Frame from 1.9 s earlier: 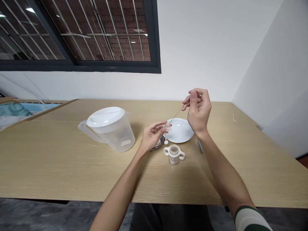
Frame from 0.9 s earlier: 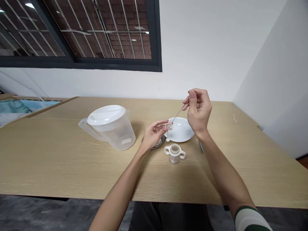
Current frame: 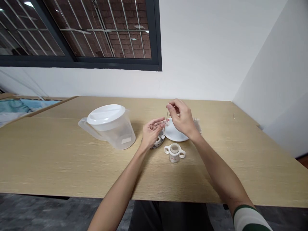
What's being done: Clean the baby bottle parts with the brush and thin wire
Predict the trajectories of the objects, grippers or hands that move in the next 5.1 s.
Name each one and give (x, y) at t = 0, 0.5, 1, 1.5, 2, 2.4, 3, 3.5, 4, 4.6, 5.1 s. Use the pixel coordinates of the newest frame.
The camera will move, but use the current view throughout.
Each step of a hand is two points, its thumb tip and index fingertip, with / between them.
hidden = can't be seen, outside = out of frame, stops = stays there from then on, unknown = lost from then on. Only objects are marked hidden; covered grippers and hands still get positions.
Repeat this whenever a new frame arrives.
thin wire straw brush: (167, 116) (159, 122) (170, 115) (186, 110) (179, 113) (169, 115) (169, 116) (185, 103) (184, 118) (187, 132) (183, 131)
clear bottle nipple with weighted straw: (165, 124) (158, 122) (165, 124) (167, 127) (168, 126) (164, 123) (164, 124) (160, 123) (152, 125) (150, 127) (152, 131)
left hand: (166, 125)/(164, 119) (158, 120)/(157, 116) (163, 125)/(164, 121) (166, 128)/(166, 123) (167, 129)/(167, 123) (163, 124)/(163, 119) (163, 125)/(163, 120) (160, 122)/(159, 118) (154, 119)/(152, 119) (151, 121)/(149, 122) (151, 124)/(150, 123)
right hand: (168, 105)/(167, 109) (159, 116)/(159, 119) (178, 98)/(176, 104) (201, 87)/(195, 92) (189, 92)/(185, 97) (169, 105)/(168, 110) (171, 102)/(170, 107) (206, 86)/(200, 89) (197, 104)/(195, 108) (202, 123)/(202, 123) (202, 125)/(199, 125)

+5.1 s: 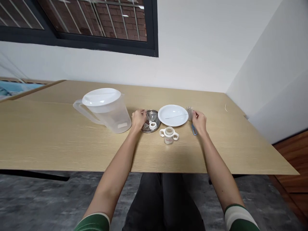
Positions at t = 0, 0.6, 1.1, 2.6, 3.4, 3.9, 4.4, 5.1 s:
bottle brush with blue handle: (192, 122) (193, 122) (208, 105) (186, 116) (182, 121) (180, 123) (182, 122) (183, 121)
baby bottle with white handles: (169, 135) (169, 135) (170, 135) (152, 123) (158, 122) (161, 123) (160, 122) (160, 121)
left hand: (146, 111)/(145, 110) (165, 122)/(163, 119) (168, 141)/(173, 130) (159, 121)/(160, 118) (164, 129)/(161, 120) (164, 129)/(163, 120) (165, 129)/(163, 120) (164, 126)/(164, 118)
right hand: (194, 112)/(191, 113) (192, 126)/(196, 129) (208, 110)/(205, 113) (196, 111)/(195, 120) (195, 114)/(196, 122) stops

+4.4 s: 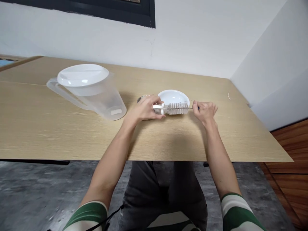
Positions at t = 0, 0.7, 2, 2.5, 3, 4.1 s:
left hand: (163, 116)/(162, 106) (162, 113)/(162, 105) (160, 109)/(161, 102) (161, 109)/(160, 102) (162, 110)/(162, 103) (165, 113)/(166, 105)
right hand: (195, 102)/(196, 110) (195, 103)/(196, 110) (197, 101)/(197, 109) (204, 100)/(204, 109) (201, 100)/(200, 109) (198, 101)/(200, 111)

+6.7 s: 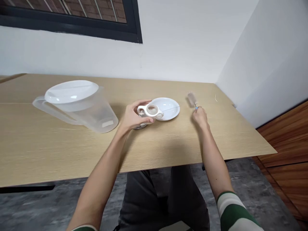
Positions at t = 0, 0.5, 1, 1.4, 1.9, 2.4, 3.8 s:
bottle brush with blue handle: (194, 105) (184, 110) (184, 111) (183, 113) stops
baby bottle with white handles: (150, 112) (164, 124) (166, 127) (163, 125) (163, 125) (164, 127) (163, 129)
left hand: (156, 120)/(151, 102) (167, 130)/(166, 116) (169, 133)/(169, 120) (167, 131)/(165, 118) (166, 131)/(165, 116) (168, 133)/(168, 119) (158, 110)/(159, 111)
right hand: (196, 109)/(195, 110) (185, 113)/(186, 115) (189, 111)/(185, 115) (172, 117)/(173, 115) (171, 126)/(170, 120) (179, 110)/(176, 107) (189, 112)/(187, 115)

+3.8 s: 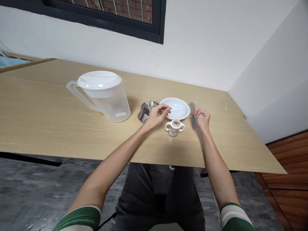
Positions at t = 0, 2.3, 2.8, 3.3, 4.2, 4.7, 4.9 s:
right hand: (198, 116)/(196, 119) (149, 129)/(146, 109) (145, 127)/(140, 114) (117, 148)/(121, 140) (219, 100)/(211, 111) (215, 107)/(210, 115) (216, 109)/(211, 115)

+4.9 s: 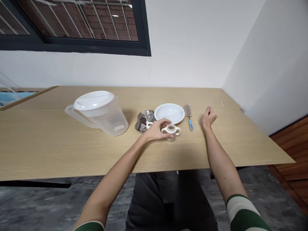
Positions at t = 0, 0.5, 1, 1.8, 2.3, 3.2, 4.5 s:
baby bottle with white handles: (171, 132) (174, 133) (165, 122) (165, 108) (163, 109) (171, 132) (170, 133)
left hand: (172, 137)/(172, 125) (177, 138)/(172, 127) (170, 122)/(164, 117) (167, 109)/(169, 111) (163, 103)/(159, 100) (172, 138)/(169, 126) (172, 142)/(169, 126)

